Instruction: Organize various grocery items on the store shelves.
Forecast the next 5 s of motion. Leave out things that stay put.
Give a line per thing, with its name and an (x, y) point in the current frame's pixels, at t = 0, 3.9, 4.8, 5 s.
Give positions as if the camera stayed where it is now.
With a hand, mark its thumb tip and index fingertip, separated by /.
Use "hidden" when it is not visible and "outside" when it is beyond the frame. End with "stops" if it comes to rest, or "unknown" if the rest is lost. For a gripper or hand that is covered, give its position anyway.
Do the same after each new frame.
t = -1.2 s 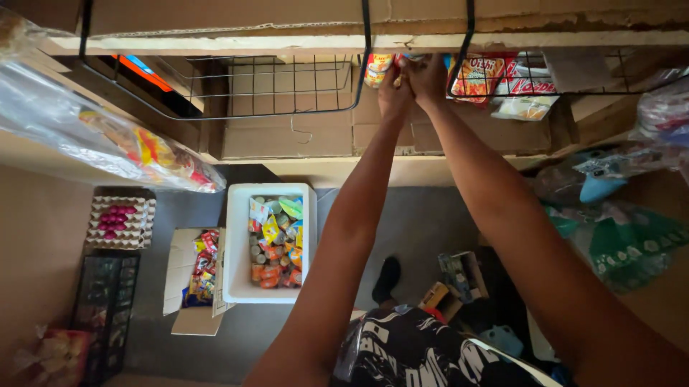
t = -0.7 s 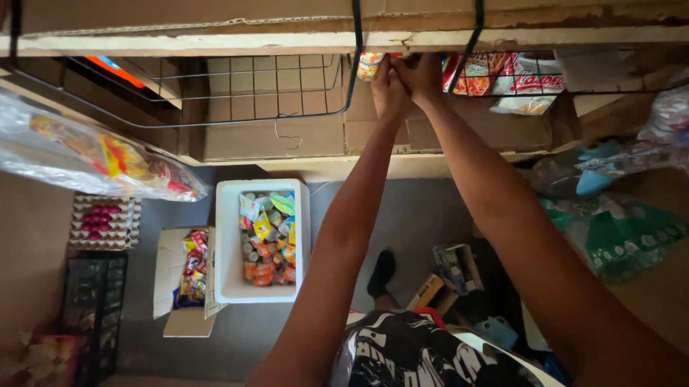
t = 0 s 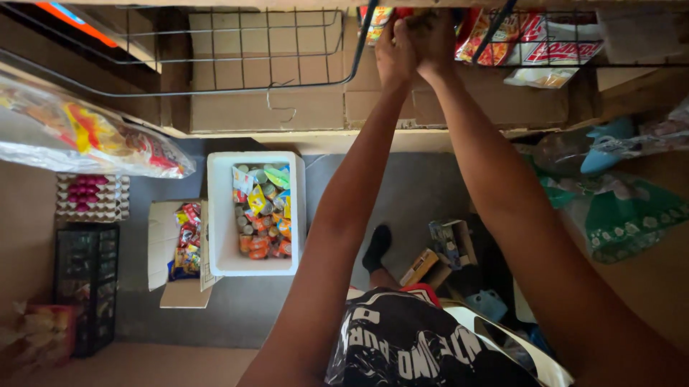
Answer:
left hand: (399, 20)/(395, 13) (308, 224)/(305, 218) (307, 229)/(295, 228) (306, 230)/(296, 230)
right hand: (402, 23)/(421, 4) (309, 211)/(300, 213) unknown

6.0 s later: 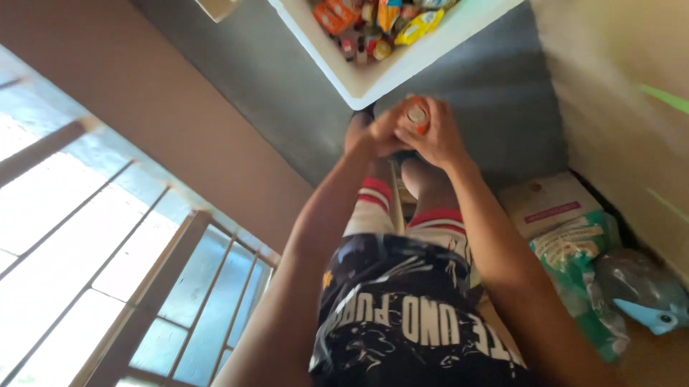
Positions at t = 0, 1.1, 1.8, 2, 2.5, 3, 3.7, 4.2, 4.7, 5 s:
orange kojic acid soap box: (417, 115) outside outside outside outside outside outside outside outside outside
left hand: (408, 97)/(425, 103) outside/(676, 287) outside outside outside outside outside outside outside outside/(653, 342)
right hand: (397, 127)/(417, 91) (669, 358)/outside outside outside outside outside outside outside outside outside

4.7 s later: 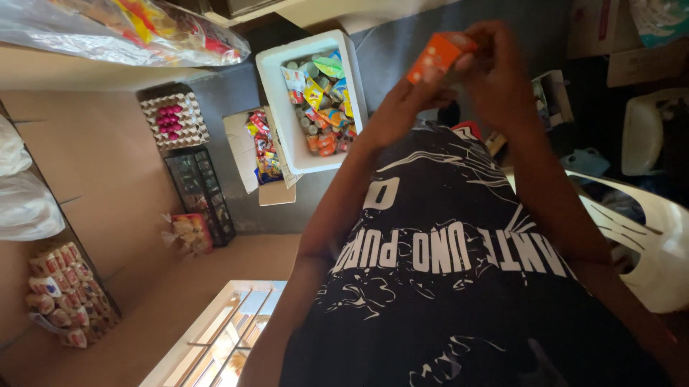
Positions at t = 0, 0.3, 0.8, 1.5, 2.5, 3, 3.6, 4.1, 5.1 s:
orange kojic acid soap box: (441, 58) (450, 65) (448, 62) (435, 55) (430, 58) (438, 57) (419, 40) outside hidden
left hand: (429, 73)/(444, 61) (403, 56)/(458, 96) (419, 55)/(425, 34) (399, 48)/(415, 55) (382, 43)/(407, 45) (406, 61)/(409, 40) (373, 27)/(389, 28) (368, 2)/outside unknown
right hand: (454, 60)/(471, 35) (463, 49)/(455, 39) (472, 56)/(467, 33) (457, 65)/(458, 33) (452, 64)/(450, 44) (485, 35)/(446, 74) (421, 77)/outside outside unknown

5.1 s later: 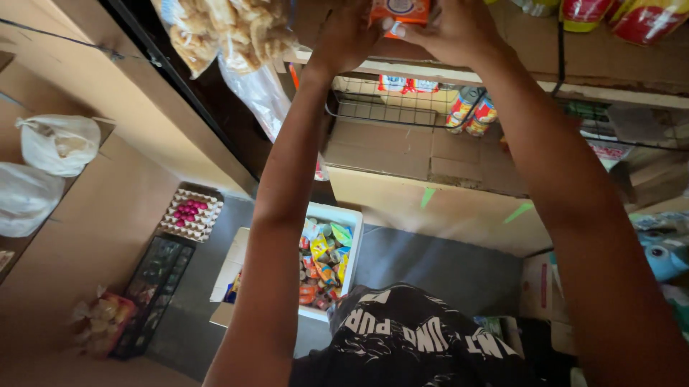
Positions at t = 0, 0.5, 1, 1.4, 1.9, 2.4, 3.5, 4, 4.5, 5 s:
orange kojic acid soap box: (401, 10) (385, 4) outside outside outside hidden hidden hidden hidden hidden
orange kojic acid soap box: (308, 293) (308, 293) (308, 293) (308, 293) (308, 293) hidden hidden hidden (353, 292) (346, 307)
left hand: (389, 21)/outside (377, 13)/outside (373, 10)/outside (373, 8)/outside (376, 9)/outside (373, 130)/(359, 110) (340, 296)/(340, 293) unknown
right hand: (399, 35)/outside (387, 29)/outside (385, 25)/outside (390, 22)/outside (397, 19)/outside (379, 112)/(378, 100) (340, 286)/(341, 286) (350, 284)/(352, 287) (349, 284)/(351, 286) (346, 298)/(346, 295)

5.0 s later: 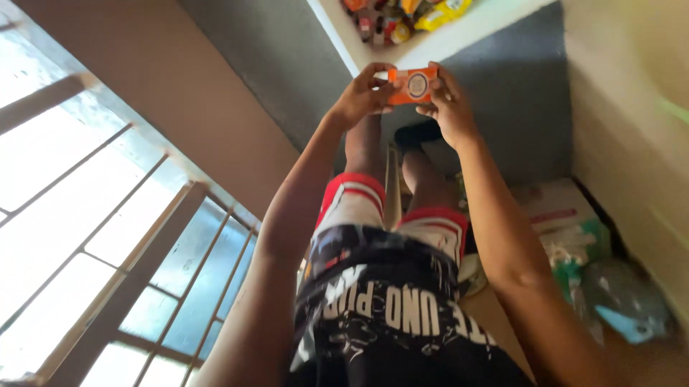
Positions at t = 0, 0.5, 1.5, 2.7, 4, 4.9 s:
orange kojic acid soap box: (412, 86) (498, 178) (616, 304) (566, 329) (586, 303) (562, 291)
left hand: (393, 86)/(391, 69) (455, 174)/(464, 144) (659, 317)/(600, 289) outside/(618, 351) outside outside/(673, 341)
right hand: (431, 83)/(431, 67) (519, 235)/(540, 178) outside outside outside/(572, 320) (561, 329)/(562, 309)

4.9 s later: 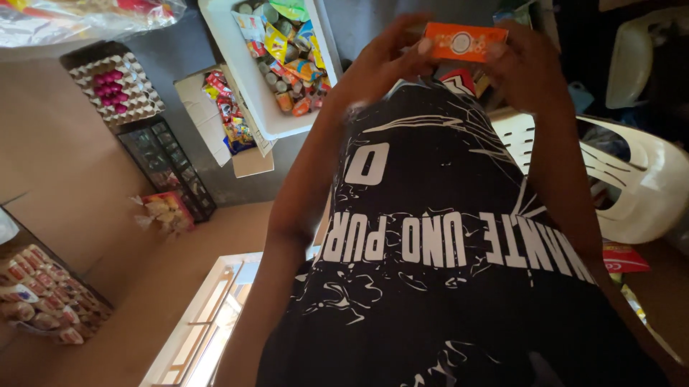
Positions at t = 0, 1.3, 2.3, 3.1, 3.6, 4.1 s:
orange kojic acid soap box: (464, 44) (448, 48) (448, 43) (442, 38) (440, 45) (429, 15)
left hand: (425, 46)/(432, 31) (427, 48)/(423, 26) (420, 30)/(429, 33) (409, 20)/(430, 41) (411, 13)/(439, 54) (403, 31)/(412, 26)
right hand: (490, 51)/(488, 41) (470, 56)/(480, 36) (484, 40)/(478, 15) (471, 52)/(483, 26) (477, 45)/(487, 47) (454, 17)/outside

